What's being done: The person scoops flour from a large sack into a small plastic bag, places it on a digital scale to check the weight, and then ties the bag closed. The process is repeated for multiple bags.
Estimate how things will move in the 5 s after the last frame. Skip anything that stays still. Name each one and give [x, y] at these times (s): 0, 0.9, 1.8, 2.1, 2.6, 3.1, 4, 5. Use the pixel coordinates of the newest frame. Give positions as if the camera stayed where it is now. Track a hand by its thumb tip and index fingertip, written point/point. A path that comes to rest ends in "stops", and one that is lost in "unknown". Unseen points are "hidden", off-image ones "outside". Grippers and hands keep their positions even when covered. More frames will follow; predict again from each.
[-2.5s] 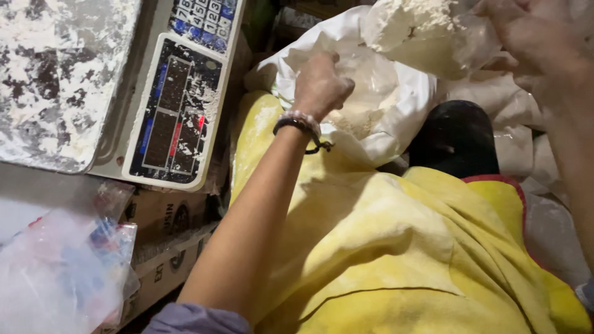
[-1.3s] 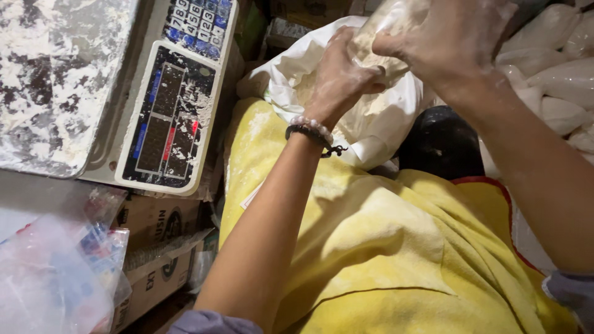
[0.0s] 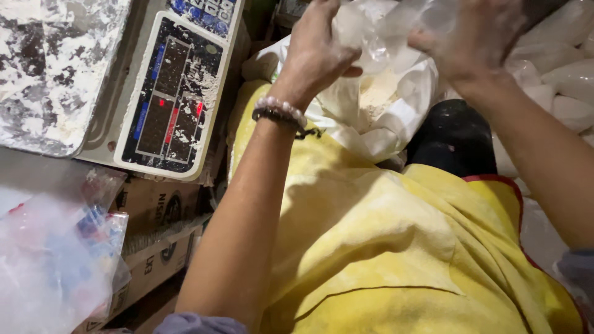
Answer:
small clear plastic bag: [360, 46] [346, 50] [351, 63] [353, 76] [347, 72] [344, 75] [347, 80] [349, 50]
translucent plastic scoop: hidden [393, 54] [441, 21] [424, 18] [377, 30] [368, 22] [409, 38] hidden
left hand: [353, 51]/[343, 5] [334, 60]/outside [344, 78]/[327, 17] [350, 90]/[335, 41] [348, 81]/[329, 37] [343, 85]/[326, 39] [340, 92]/[319, 43] [342, 40]/outside

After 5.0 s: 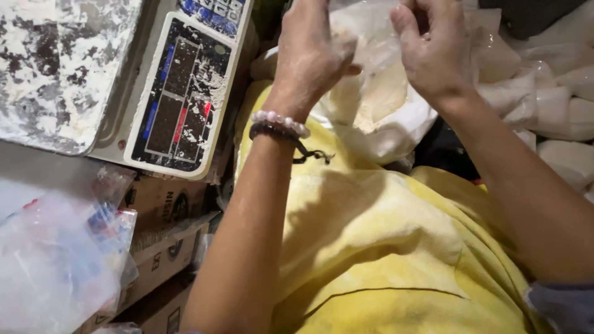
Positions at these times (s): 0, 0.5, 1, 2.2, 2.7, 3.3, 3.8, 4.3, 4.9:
small clear plastic bag: [357, 51] [347, 72] [350, 67] [341, 71] [344, 68] [351, 82] [349, 82] [354, 78] [361, 72]
translucent plastic scoop: hidden hidden [395, 72] [411, 54] [430, 26] [394, 31] [394, 29] [411, 29] hidden
left hand: [350, 41]/outside [323, 76]/[313, 39] [323, 86]/[315, 43] [317, 85]/[306, 38] [329, 82]/[315, 30] [341, 82]/[335, 36] [339, 82]/[333, 36] [340, 81]/[337, 44] [339, 81]/[334, 44]
right hand: [408, 3]/[411, 18] [387, 32]/[392, 47] [372, 96]/[394, 57] [392, 64]/[415, 34] [464, 24]/outside [419, 32]/outside [413, 43]/[457, 1] [456, 32]/outside [405, 48]/[424, 33]

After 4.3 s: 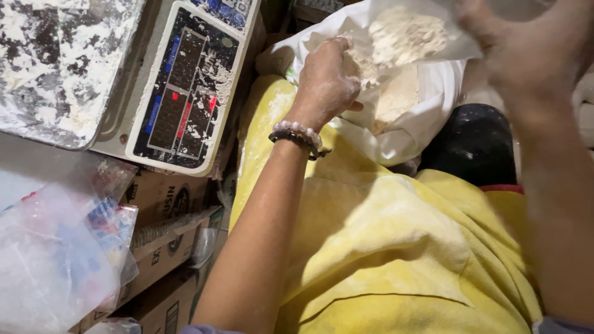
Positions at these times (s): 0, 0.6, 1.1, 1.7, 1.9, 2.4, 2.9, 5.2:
small clear plastic bag: [367, 79] [374, 73] [375, 76] [376, 75] [413, 47] [403, 57] [402, 63] outside
left hand: [352, 82]/[350, 44] [351, 82]/[347, 43] [353, 83]/[345, 44] [362, 85]/[357, 59] [416, 77]/[409, 53] [379, 57]/[373, 19] [390, 50]/outside outside
right hand: [476, 35]/outside [421, 50]/[441, 34] [407, 54]/[411, 63] [399, 50]/[402, 63] [424, 46]/[421, 42] [449, 26]/[446, 40] [467, 6]/[462, 32] unknown

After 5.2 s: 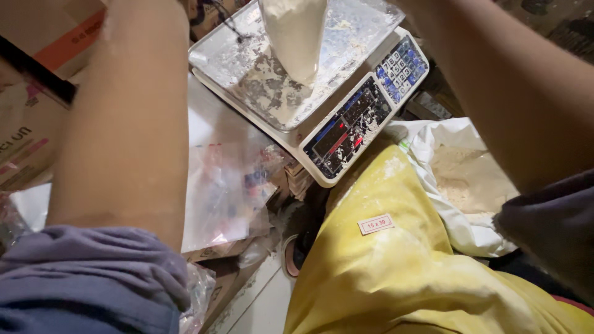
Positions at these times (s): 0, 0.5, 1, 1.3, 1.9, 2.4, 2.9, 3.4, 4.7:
small clear plastic bag: [295, 35] [292, 23] [288, 10] [309, 8] stops
translucent plastic scoop: hidden hidden hidden hidden [510, 174] [510, 174] [510, 174] [510, 170] [523, 183]

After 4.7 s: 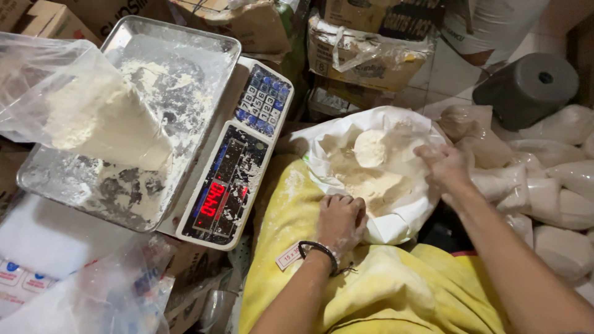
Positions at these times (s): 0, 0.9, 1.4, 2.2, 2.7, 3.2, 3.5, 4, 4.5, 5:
small clear plastic bag: [93, 111] [93, 111] [93, 111] [81, 119] [79, 117] [86, 103] [86, 103] [86, 103] [86, 103] [83, 107]
translucent plastic scoop: [397, 153] [285, 18] [183, 28] [41, 42] [28, 36] outside outside outside outside outside
left hand: [366, 219]/[362, 213] [191, 140]/[190, 120] [43, 152]/outside outside [4, 123]/outside [45, 136]/outside [96, 161]/[8, 167] [121, 182]/[37, 179] [97, 159]/[5, 152] [78, 128]/outside
right hand: [415, 151]/[420, 153] outside unknown

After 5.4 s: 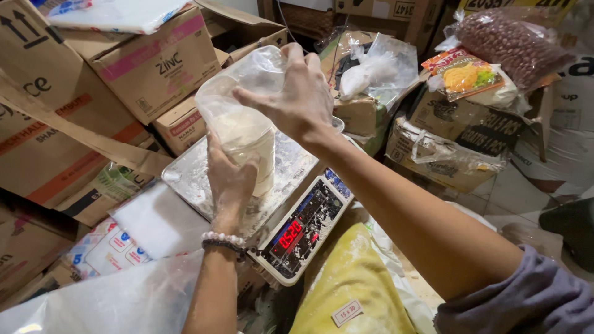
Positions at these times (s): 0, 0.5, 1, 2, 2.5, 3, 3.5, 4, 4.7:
translucent plastic scoop: [246, 85] [288, 72] [317, 100] [316, 81] [257, 85] [281, 83] [304, 85] [316, 89] [362, 111]
left hand: [256, 150]/[206, 115] [254, 163]/[204, 129] [264, 184]/[222, 156] [231, 157]/[203, 128] [223, 141]/[221, 114] [218, 153]/[209, 123] [227, 185]/[208, 157] [242, 192]/[222, 160] [277, 198]/[265, 170]
right hand: [239, 99]/[285, 55] [303, 61]/[335, 73] [335, 89]/[360, 104] [326, 74]/[367, 72] [253, 94]/[304, 55] [280, 75]/[336, 69] [312, 72]/[362, 76] [327, 79]/[376, 82] [377, 103]/[414, 114]

